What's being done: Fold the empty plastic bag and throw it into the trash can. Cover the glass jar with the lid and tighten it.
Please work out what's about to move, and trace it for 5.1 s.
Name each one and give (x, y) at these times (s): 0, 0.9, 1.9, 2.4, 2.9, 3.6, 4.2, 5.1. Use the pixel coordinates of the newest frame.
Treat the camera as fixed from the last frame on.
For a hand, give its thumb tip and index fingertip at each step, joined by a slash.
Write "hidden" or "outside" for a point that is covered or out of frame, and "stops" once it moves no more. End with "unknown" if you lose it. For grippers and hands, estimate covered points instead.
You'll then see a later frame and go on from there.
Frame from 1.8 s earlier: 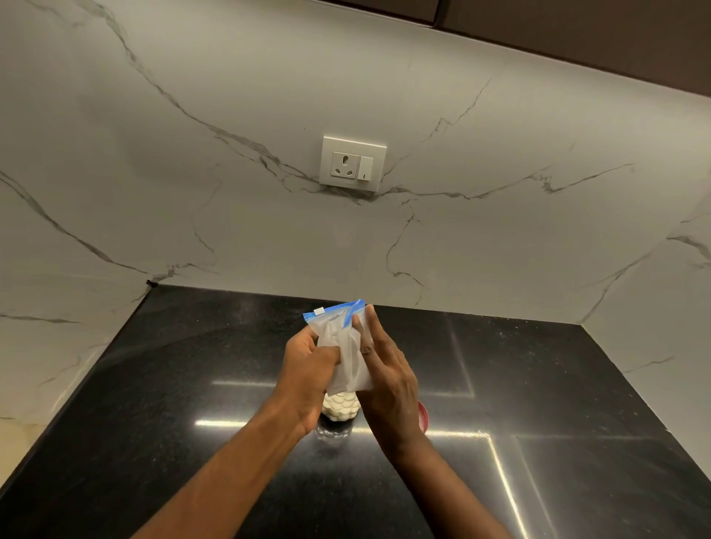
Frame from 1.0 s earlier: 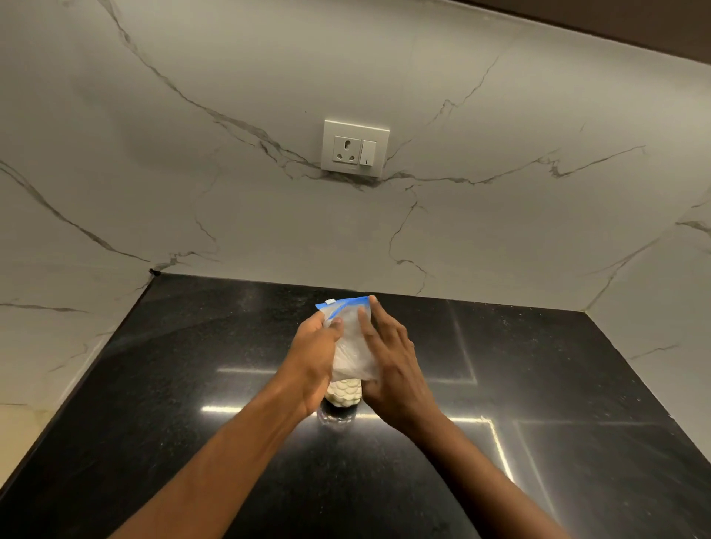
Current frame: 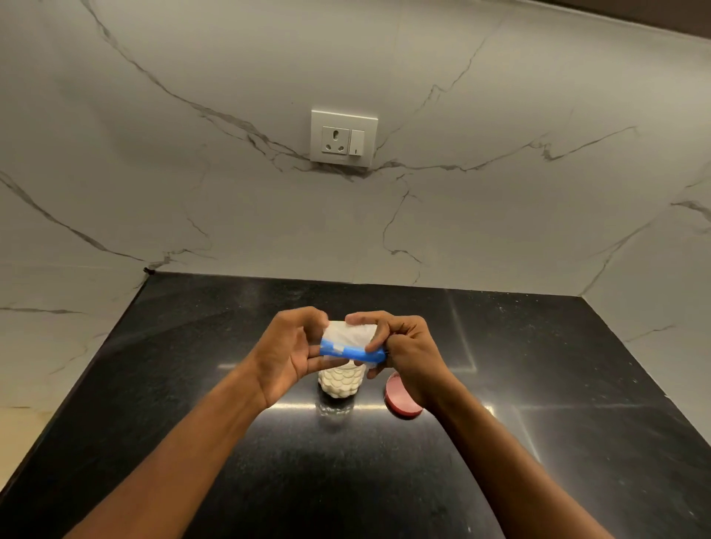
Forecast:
clear plastic bag with blue zipper: (351, 341) (335, 333) outside outside outside outside hidden hidden
left hand: (336, 327)/(339, 327) (326, 325)/(321, 322) outside outside outside outside outside (358, 395)/(315, 335)
right hand: (376, 343)/(367, 354) (350, 336)/(349, 343) outside outside outside outside outside (390, 406)/(390, 361)

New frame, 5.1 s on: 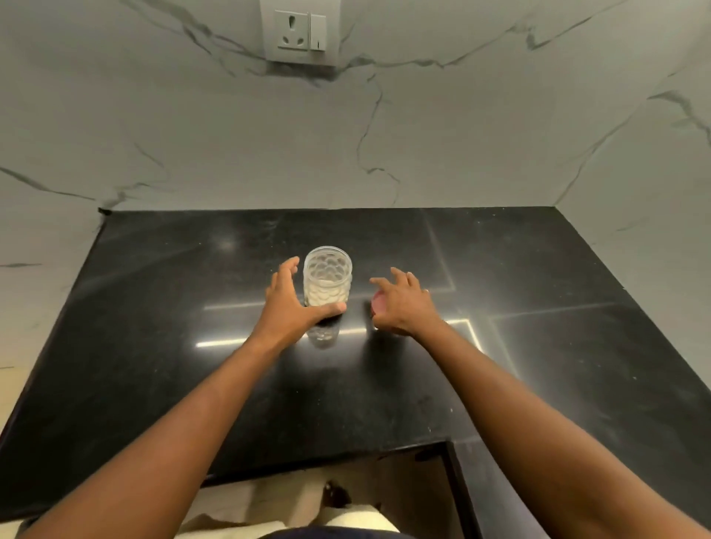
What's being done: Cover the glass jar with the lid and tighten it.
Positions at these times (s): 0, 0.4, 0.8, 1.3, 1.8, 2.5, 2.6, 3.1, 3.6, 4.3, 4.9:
round red lid: (382, 304) (387, 293) (358, 235) (327, 263) stops
left hand: (346, 310)/(297, 259) (351, 302)/(319, 258) (347, 301)/(317, 257) (346, 299)/(316, 254) (347, 300)/(317, 257) (347, 298)/(317, 259) (347, 298)/(316, 258) (348, 298)/(315, 260) (349, 299)/(316, 260) (349, 298)/(315, 264) (349, 300)/(313, 266)
right hand: (377, 319)/(375, 280) (372, 306)/(383, 272) (351, 253)/(367, 250) (322, 287)/(325, 251) (301, 259)/(348, 252) (300, 258)/(343, 253) (305, 251)/(349, 249) (301, 265)/(338, 252) (332, 291)/(306, 250) (308, 280)/(329, 246) (321, 288)/(317, 240)

